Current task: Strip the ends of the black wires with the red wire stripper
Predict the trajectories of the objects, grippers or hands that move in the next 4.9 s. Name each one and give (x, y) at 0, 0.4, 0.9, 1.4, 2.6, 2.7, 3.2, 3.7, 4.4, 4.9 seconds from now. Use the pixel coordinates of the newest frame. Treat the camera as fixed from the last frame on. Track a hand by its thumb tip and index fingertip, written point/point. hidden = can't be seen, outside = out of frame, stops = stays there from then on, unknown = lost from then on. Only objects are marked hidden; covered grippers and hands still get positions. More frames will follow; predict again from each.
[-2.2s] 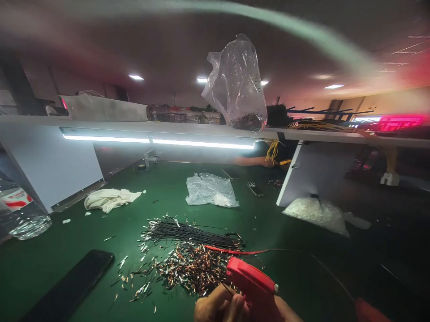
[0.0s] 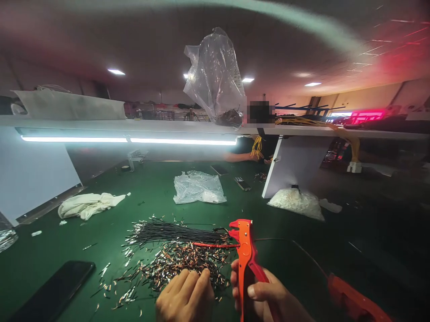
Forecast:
red and orange wire stripper: (246, 256) (239, 265) (239, 268) (238, 270) (233, 288) (233, 290) (230, 292) (238, 271) (242, 272) (251, 272)
black wire with metal terminal: hidden hidden (131, 299) (131, 293) (153, 310) (152, 310) outside (162, 303) (189, 280) (206, 266)
left hand: (202, 276)/(209, 275) (192, 265)/(198, 263) (195, 267)/(201, 266) (201, 273)/(204, 278) (210, 296)/(214, 310) (210, 293)/(212, 311) (210, 293)/(214, 314) (210, 285)/(216, 296) (212, 288)/(223, 286) (218, 271)/(221, 284)
right hand: (250, 295)/(238, 268) (252, 315)/(228, 283) (249, 308)/(225, 288) (243, 305)/(224, 286) (231, 312)/outside (230, 313)/outside (228, 307)/outside (238, 293)/(231, 305) (242, 304)/(229, 300) (251, 312)/(230, 305)

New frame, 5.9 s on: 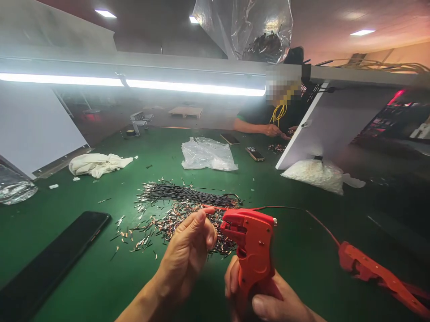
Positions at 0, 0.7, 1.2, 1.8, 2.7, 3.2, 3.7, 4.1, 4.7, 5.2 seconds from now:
red and orange wire stripper: (255, 261) (257, 263) (258, 263) (259, 260) (251, 261) (247, 264) (248, 256) (262, 231) (280, 230) (268, 217)
black wire with metal terminal: hidden hidden hidden hidden hidden hidden hidden (167, 218) (197, 228) (160, 237)
left hand: (202, 210)/(213, 212) (209, 216)/(215, 219) (211, 216)/(216, 224) (213, 215)/(214, 230) (207, 214)/(206, 230) (207, 217)/(194, 249) (198, 210)/(194, 237) (215, 224)/(216, 236) (237, 242)/(240, 249) (221, 237)/(226, 238)
right hand: (257, 308)/(235, 299) (255, 303)/(241, 304) (253, 301)/(243, 307) (253, 285)/(251, 301) (256, 298)/(239, 301) (249, 301)/(235, 308) (252, 291)/(235, 294) (253, 261)/(244, 246) (262, 255)/(256, 240) (264, 231)/(274, 223)

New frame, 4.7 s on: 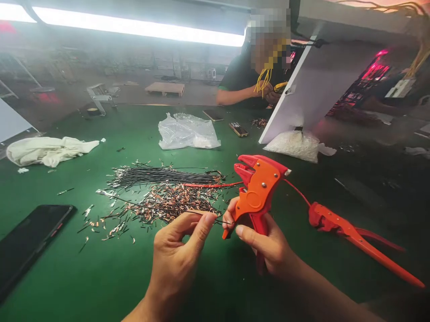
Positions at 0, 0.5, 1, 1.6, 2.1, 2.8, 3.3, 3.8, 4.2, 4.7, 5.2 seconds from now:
red and orange wire stripper: (255, 200) (247, 189) (236, 200) (237, 201) (237, 201) (234, 205) (232, 205) (230, 205) (230, 206) (234, 207) (235, 202)
black wire with metal terminal: (168, 209) (117, 225) (152, 228) (179, 281) (208, 276) hidden hidden hidden hidden (184, 239) (166, 206)
left hand: (213, 218)/(217, 224) (195, 215)/(201, 215) (210, 218)/(215, 219) (216, 233)/(225, 231) (220, 239)/(229, 240) (221, 250)/(225, 257) (227, 257)/(229, 258) (226, 260)/(226, 259) (223, 256)/(223, 257) (208, 227)/(212, 236) (191, 205)/(195, 213)
right hand: (238, 226)/(233, 213) (244, 203)/(254, 194) (240, 206)/(239, 193) (233, 222)/(231, 227) (236, 223)/(233, 229) (232, 208)/(227, 211) (228, 205)/(225, 206) (228, 205)/(224, 203) (233, 203)/(228, 201) (242, 198)/(234, 196) (232, 206)/(237, 194)

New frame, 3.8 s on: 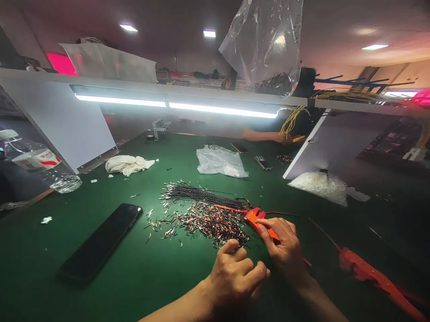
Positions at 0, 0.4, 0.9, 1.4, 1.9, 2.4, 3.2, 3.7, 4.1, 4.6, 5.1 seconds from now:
red and orange wire stripper: (263, 227) (264, 228) (266, 230) (265, 228) (269, 233) (285, 219) (273, 227) (283, 221) (273, 238) (279, 228) (283, 229)
black wire with metal terminal: hidden hidden (228, 247) (216, 217) (210, 211) (210, 227) (213, 242) (217, 250) (200, 253) hidden hidden
left hand: (263, 269)/(262, 270) (261, 264)/(260, 267) (247, 241)/(250, 250) (234, 221)/(235, 228) (228, 215)/(229, 219) (241, 225)/(242, 226) (250, 236)/(255, 235) (231, 223)/(236, 223) (223, 215)/(226, 217) (273, 288)/(274, 288) (258, 258)/(259, 259)
right hand: (261, 227)/(257, 225) (266, 226)/(261, 224) (272, 224)/(265, 222) (261, 231)/(266, 221) (274, 246)/(281, 244) (292, 226)/(270, 222) (269, 242)/(258, 230) (276, 224)/(267, 215) (277, 273)/(263, 259) (279, 249)/(266, 235) (279, 225)/(272, 222)

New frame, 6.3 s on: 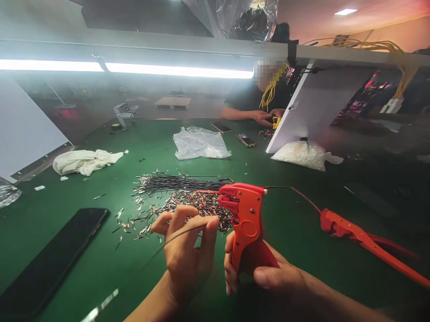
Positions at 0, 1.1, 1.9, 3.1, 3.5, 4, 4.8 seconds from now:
red and orange wire stripper: (247, 229) (253, 223) (243, 218) (251, 207) (246, 214) (244, 215) (248, 203)
black wire with metal terminal: (158, 250) (185, 277) (187, 219) hidden (169, 247) (186, 259) (217, 245)
left hand: (210, 217)/(217, 228) (226, 225)/(231, 244) (216, 219)/(223, 231) unknown
right hand: (259, 280)/(229, 255) (257, 259)/(243, 262) (243, 241)/(243, 259) (262, 238)/(245, 241) (261, 252)/(239, 250) (254, 247)/(237, 254) (258, 246)/(238, 229)

